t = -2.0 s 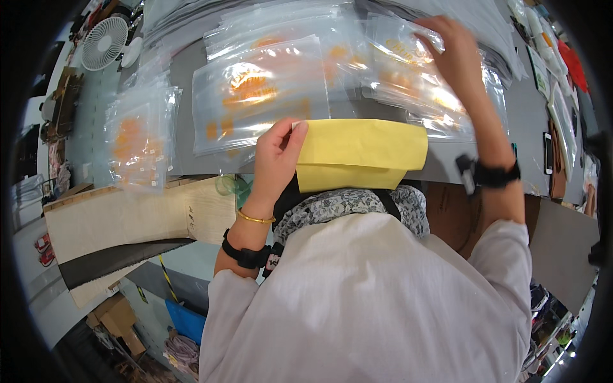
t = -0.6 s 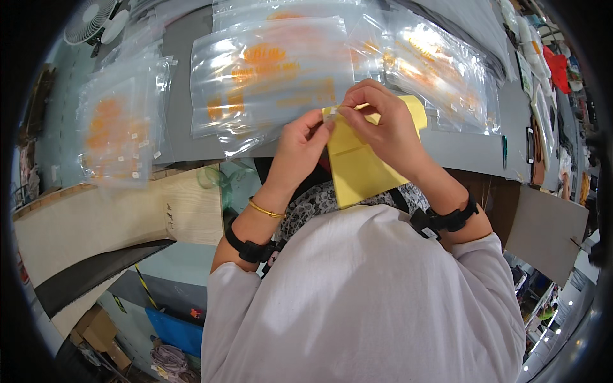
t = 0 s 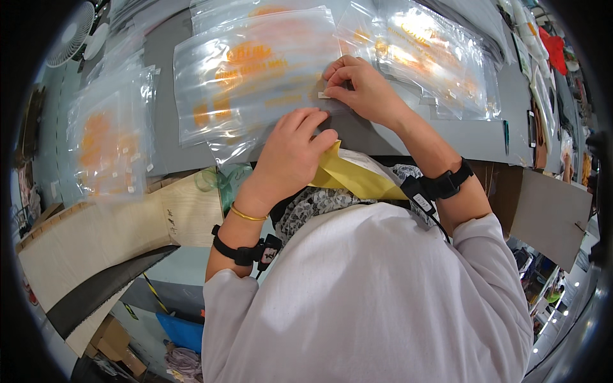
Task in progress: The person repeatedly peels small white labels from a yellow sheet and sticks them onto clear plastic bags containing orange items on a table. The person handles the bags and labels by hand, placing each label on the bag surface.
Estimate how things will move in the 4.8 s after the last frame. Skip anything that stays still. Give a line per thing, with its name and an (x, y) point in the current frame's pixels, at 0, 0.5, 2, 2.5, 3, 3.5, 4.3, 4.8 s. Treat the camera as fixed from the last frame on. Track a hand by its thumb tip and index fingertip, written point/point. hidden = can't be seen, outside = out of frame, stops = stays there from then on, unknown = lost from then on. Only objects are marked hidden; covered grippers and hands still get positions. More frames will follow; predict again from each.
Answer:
yellow label sheet: (352, 176) (361, 173) (405, 89) (398, 89) (407, 106) (392, 118) (348, 155) (348, 152)
clear bag with orange print: (254, 75) (258, 74) (434, 59) stops
small white label: hidden hidden hidden hidden hidden (348, 112) (322, 91) (326, 93)
left hand: (318, 146)/(328, 136) (325, 145)/(332, 134) (353, 60)/(355, 52) (338, 84)/(343, 74) (340, 95)/(351, 91) (340, 116)/(347, 113) (326, 142)/(325, 134) (334, 143)/(333, 134)
right hand: (329, 93)/(333, 93) (327, 66)/(328, 49) (347, 38)/(358, 38) (377, 94)/(392, 72) (359, 98)/(369, 81) (358, 112)/(361, 108) (330, 88)/(335, 87) (320, 54)/(324, 38)

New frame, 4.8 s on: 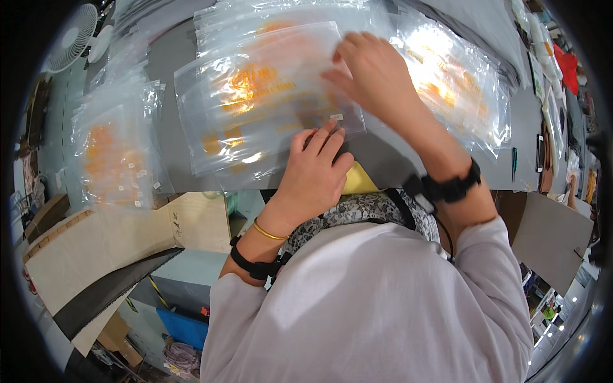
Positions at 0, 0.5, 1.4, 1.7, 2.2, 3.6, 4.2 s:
yellow label sheet: (354, 180) (351, 185) (376, 132) (390, 144) (363, 138) (326, 219) (324, 227)
clear bag with orange print: (263, 96) (262, 91) (441, 78) stops
left hand: (341, 169)/(341, 161) (323, 171)/(321, 170) (328, 136)/(335, 126) (355, 162)/(366, 124) (348, 140)/(345, 117) (334, 153)/(336, 155) (332, 159)/(335, 162)
right hand: (332, 75)/(337, 57) (280, 13)/(278, 6) (418, 127)/(396, 122) (398, 149)/(380, 132) (366, 147)/(348, 128) (355, 154)/(349, 148) (351, 164)/(350, 160)

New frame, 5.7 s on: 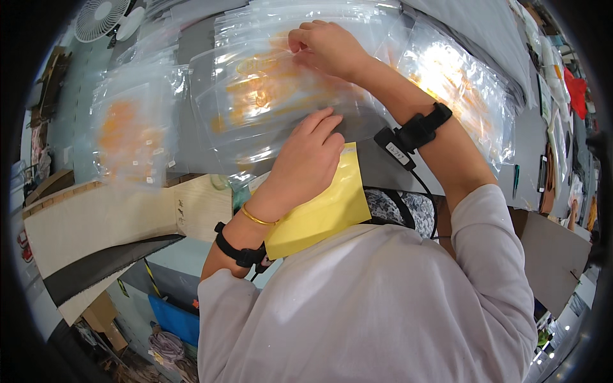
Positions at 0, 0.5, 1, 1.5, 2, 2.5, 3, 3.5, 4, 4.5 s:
yellow label sheet: (321, 203) (312, 202) (342, 206) (339, 212) (338, 214) (334, 217) (326, 223) (321, 192) (367, 204) (346, 209)
clear bag with orange print: (287, 81) (422, 64) (450, 94) (450, 94) (450, 94) (450, 94) (450, 94) hidden hidden hidden
clear bag with orange print: hidden (284, 104) (284, 104) (284, 104) (284, 104) (284, 104) (278, 116) (426, 95) (453, 102) (453, 102)
small white label: hidden hidden (345, 131) (346, 140) (344, 121) (342, 128) (341, 135) (419, 148) (487, 167) (487, 167)
small white label: hidden hidden hidden hidden hidden hidden hidden (344, 130) (379, 138) (358, 145)
left hand: (337, 148)/(334, 144) (318, 146)/(312, 146) (343, 136)/(341, 135) (342, 144)/(343, 146) (348, 165)/(344, 158) (341, 170)/(338, 164) (338, 178)/(335, 171) (326, 138)/(324, 137) (372, 142)/(374, 136) (346, 143)/(354, 144)
right hand: (302, 57)/(297, 47) (424, 17)/(428, 17) (363, 145)/(363, 133) (365, 142)/(366, 137) (354, 118)/(357, 118) (381, 104)/(391, 94) (306, 76)/(311, 60) (470, 71)/(478, 63) (385, 146)/(390, 135) (369, 148)/(374, 145)

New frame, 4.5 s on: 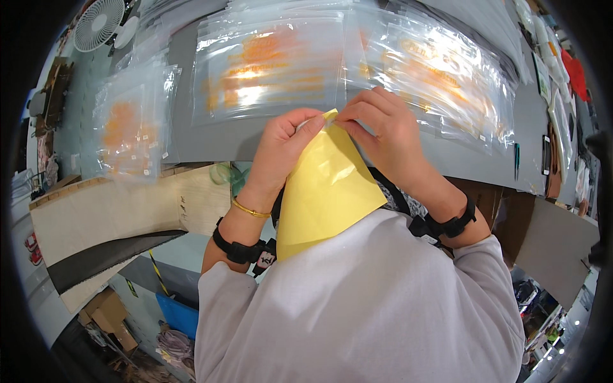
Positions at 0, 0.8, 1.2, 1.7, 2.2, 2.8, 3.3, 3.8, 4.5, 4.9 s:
yellow label sheet: (326, 187) (307, 185) (310, 185) (308, 183) (273, 189) (259, 298) (259, 213) (276, 205) (290, 187) (280, 157)
clear bag with orange print: (268, 69) (268, 69) (268, 69) (265, 76) (388, 66) hidden hidden (444, 75) stops
small white label: (331, 120) (329, 96) (331, 99) (327, 98) hidden hidden hidden hidden hidden hidden
small white label: hidden hidden hidden hidden hidden hidden hidden hidden (304, 141) (306, 85)
left hand: (320, 119)/(331, 121) (313, 134)/(311, 129) (314, 137)/(315, 129) (319, 132)/(315, 129) (263, 140)/(264, 146) (229, 296)/(230, 298) (232, 201)/(227, 189) (268, 182)/(275, 148) (287, 155)/(294, 147) (292, 131)/(291, 124)
right hand: (344, 123)/(347, 118) (335, 93)/(341, 95) (337, 98)/(343, 97) (301, 39)/(305, 25) (437, 29)/(435, 22) (281, 69)/(265, 62) (218, 158)/(201, 153) (288, 152)/(269, 139) (320, 136)/(321, 130) (315, 84)/(318, 85)

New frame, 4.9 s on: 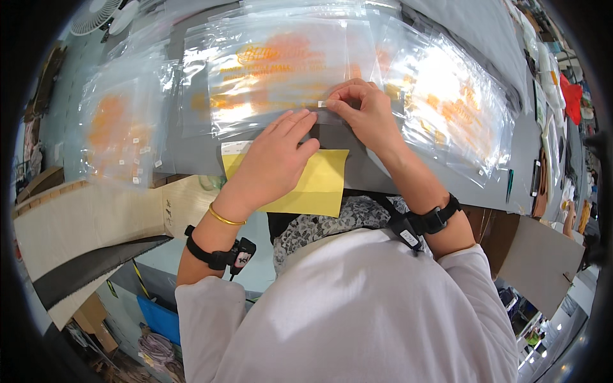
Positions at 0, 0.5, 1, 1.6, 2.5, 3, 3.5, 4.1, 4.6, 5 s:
yellow label sheet: (292, 180) (290, 176) (289, 177) (315, 173) (393, 180) (379, 175) (323, 207) (275, 224) (215, 222) (135, 220)
clear bag with orange print: (278, 72) (278, 72) (265, 83) (333, 55) (461, 115) (429, 97) hidden hidden hidden hidden
stack of labeled clear bags: (452, 110) (452, 110) (452, 110) (452, 110) (454, 119) (433, 97) hidden (131, 127) (119, 125) (119, 125)
stack of unlabeled clear bags: (280, 65) (280, 65) (280, 65) (280, 65) (280, 65) (280, 65) (280, 65) (280, 65) (280, 66) (302, 53)
left hand: (306, 153)/(306, 145) (311, 155)/(312, 147) (311, 156)/(310, 150) (296, 155)/(296, 147) (413, 177)/(414, 172) (401, 176)/(399, 170) (317, 205)/(322, 192) (263, 225)/(267, 213) (193, 215)/(195, 208) (121, 216)/(118, 206)
right hand: (331, 103)/(333, 104) (333, 110)/(338, 106) (295, 42)/(301, 33) (373, 10)/(375, 9) (442, 99)/(447, 83) (456, 79)/(454, 63) unknown

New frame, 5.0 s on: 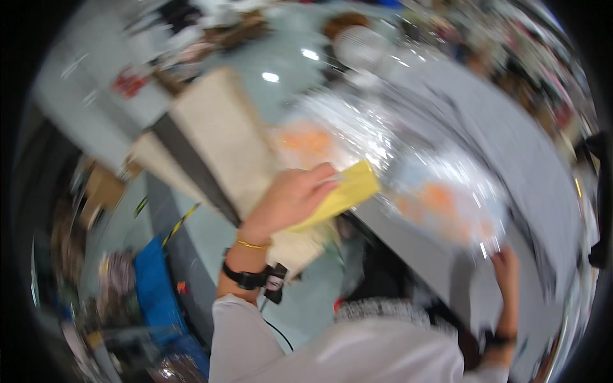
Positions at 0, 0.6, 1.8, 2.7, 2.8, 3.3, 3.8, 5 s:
yellow label sheet: (330, 196) (397, 234) (454, 281) (450, 288) (458, 291) (460, 290) (457, 292) (456, 299)
clear bag with orange print: hidden (484, 236) (484, 236) (484, 236) (484, 236) (484, 236) (485, 238) (532, 303)
stack of unlabeled clear bags: (445, 199) (450, 193) (475, 223) stops
small white label: hidden hidden (494, 263) (512, 269) (505, 266) (499, 273) (503, 274) (532, 334)
left hand: (329, 185)/(327, 179) (409, 212)/(409, 202) (473, 260)/(471, 258) (465, 279)/(465, 276) (475, 285)/(477, 283) (475, 285)/(480, 284) (473, 288)/(478, 287) (473, 282)/(469, 284)
right hand: (492, 258)/(495, 252) (481, 228)/(500, 224) (472, 268)/(480, 254) (509, 269)/(508, 268) (508, 266)/(505, 266) (497, 272)/(496, 273) (504, 256)/(516, 242) (478, 287)/(485, 282)

